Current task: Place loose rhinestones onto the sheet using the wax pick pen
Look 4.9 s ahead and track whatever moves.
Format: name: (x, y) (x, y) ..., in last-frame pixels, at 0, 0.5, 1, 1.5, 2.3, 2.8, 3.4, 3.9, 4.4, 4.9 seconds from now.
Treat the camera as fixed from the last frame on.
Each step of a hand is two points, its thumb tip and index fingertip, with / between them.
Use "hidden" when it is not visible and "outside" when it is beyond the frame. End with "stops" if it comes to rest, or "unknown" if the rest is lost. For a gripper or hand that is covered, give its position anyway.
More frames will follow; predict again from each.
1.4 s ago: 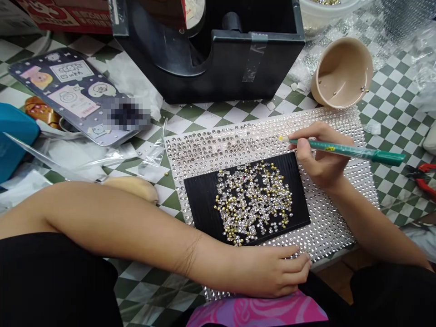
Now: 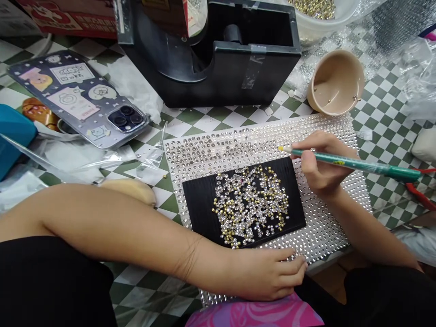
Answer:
green wax pick pen: (351, 163) (334, 145) (336, 172) (328, 175) (327, 174) (327, 170) (323, 164) (321, 164) (321, 164) (325, 165)
smartphone in sticker-decorated case: (78, 97) (78, 97) (78, 97) (78, 97) (78, 97) (78, 97) (78, 97) (27, 75) outside hidden
left hand: (289, 289)/(295, 281) (288, 288)/(296, 281) (289, 290)/(295, 281) (290, 291)/(294, 280) (290, 292)/(295, 281) (305, 306)/(312, 291) (101, 140)/(88, 94) (60, 110)/(54, 68) unknown
right hand: (300, 152)/(291, 152) (295, 140)/(291, 144) (288, 169)/(282, 173) (286, 171)/(279, 176) (287, 169)/(282, 178) (288, 168)/(284, 176) (286, 167)/(286, 175) stops

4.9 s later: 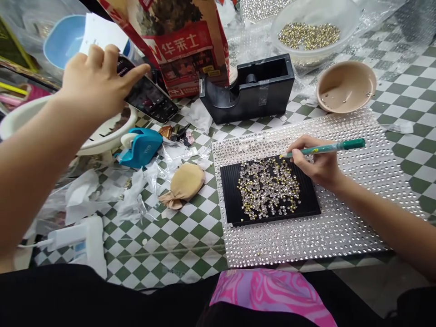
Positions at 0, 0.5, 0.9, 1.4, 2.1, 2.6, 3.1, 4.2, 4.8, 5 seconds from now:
green wax pick pen: (323, 149) (322, 149) (323, 150) (322, 149) (343, 137) (335, 141) (333, 141) (331, 140) (328, 141) (325, 145)
smartphone in sticker-decorated case: (144, 91) (145, 90) (141, 88) (147, 88) (179, 122) (183, 127) (186, 127) (190, 127) stops
left hand: (127, 80)/(145, 63) (130, 77)/(149, 68) (132, 70)/(152, 69) (139, 86)/(156, 73) (202, 140)/(207, 133) (177, 137)/(188, 111) unknown
right hand: (291, 152)/(292, 160) (292, 152)/(293, 160) (291, 153)/(293, 161) (292, 151)/(293, 159) (304, 141)/(300, 144) (301, 145)/(297, 149) (301, 146)/(297, 150) (299, 146)/(295, 149) (297, 148)/(296, 152) (296, 150)/(295, 154)

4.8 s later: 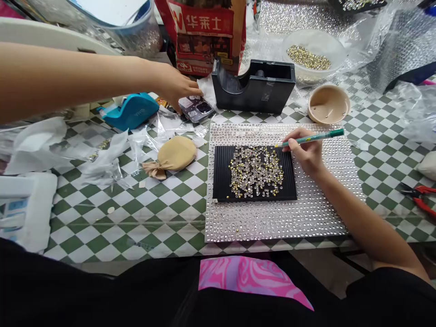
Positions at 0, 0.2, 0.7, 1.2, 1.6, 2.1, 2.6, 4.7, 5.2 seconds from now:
green wax pick pen: (311, 138) (308, 141) (306, 140) (311, 140) (336, 130) (329, 130) (331, 129) hidden hidden
left hand: (199, 107)/(200, 94) (202, 105)/(201, 94) (214, 100)/(203, 95) (272, 263)/(277, 262) stops
right hand: (286, 141)/(284, 144) (285, 142)/(284, 146) (281, 144)/(283, 148) (287, 140)/(286, 145) (308, 129)/(305, 134) (304, 131)/(297, 133) (305, 127)/(300, 131) unknown

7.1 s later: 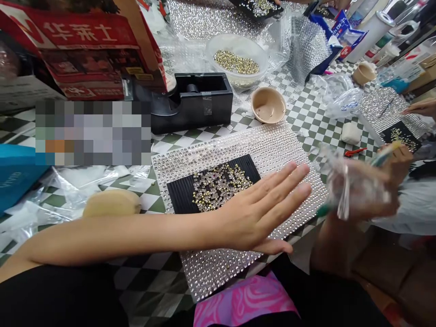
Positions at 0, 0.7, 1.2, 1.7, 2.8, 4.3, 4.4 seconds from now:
green wax pick pen: (358, 179) (315, 117) (261, 156) (268, 164) (266, 160) (264, 156) (263, 157)
clear-framed eyeglasses: (351, 186) (304, 111) (296, 117) stops
left hand: (295, 255)/(311, 189) (276, 249)/(291, 236) (270, 253)/(283, 238) stops
right hand: (333, 151)/(331, 145) (303, 116)/(303, 112) (250, 161)/(241, 149) (250, 171)/(246, 165) (244, 170)/(247, 172) (242, 165)/(246, 170) (242, 166)/(246, 170)

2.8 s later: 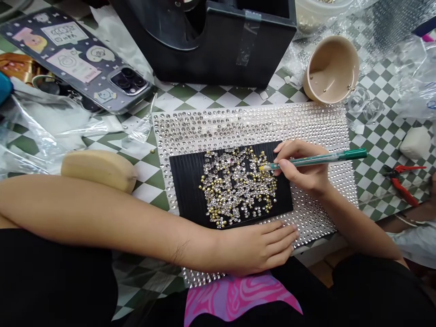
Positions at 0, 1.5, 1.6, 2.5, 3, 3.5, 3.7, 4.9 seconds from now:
green wax pick pen: (313, 161) (315, 155) (313, 156) (358, 124) (342, 121) (344, 135) (346, 126) (324, 160)
right hand: (275, 164)/(278, 168) (277, 157)/(279, 165) (275, 159)/(279, 166) (325, 110)/(320, 123) (304, 112)/(306, 123) (308, 122)/(304, 118) (306, 119)/(311, 107) (278, 155)/(272, 150)

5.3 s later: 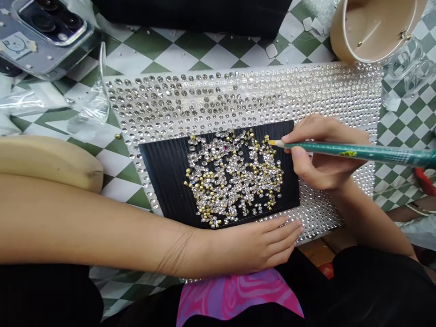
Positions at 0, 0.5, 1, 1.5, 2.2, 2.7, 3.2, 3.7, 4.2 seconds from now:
green wax pick pen: (358, 153) (378, 105) (372, 105) (355, 158) (377, 116) (373, 111) (389, 119) (353, 171) (394, 103)
left hand: (267, 255)/(296, 245) (275, 256)/(296, 244) (275, 257)/(295, 244) (277, 257)/(295, 245) (275, 257)/(295, 245) (277, 259)/(296, 245) (274, 260)/(294, 245) stops
right hand: (290, 152)/(283, 151) (328, 104)/(331, 86) (314, 101)/(311, 88) (288, 149)/(280, 147) (325, 111)/(323, 97) (308, 104)/(304, 94) (311, 111)/(312, 94) (280, 162)/(276, 167) (324, 92)/(323, 87)

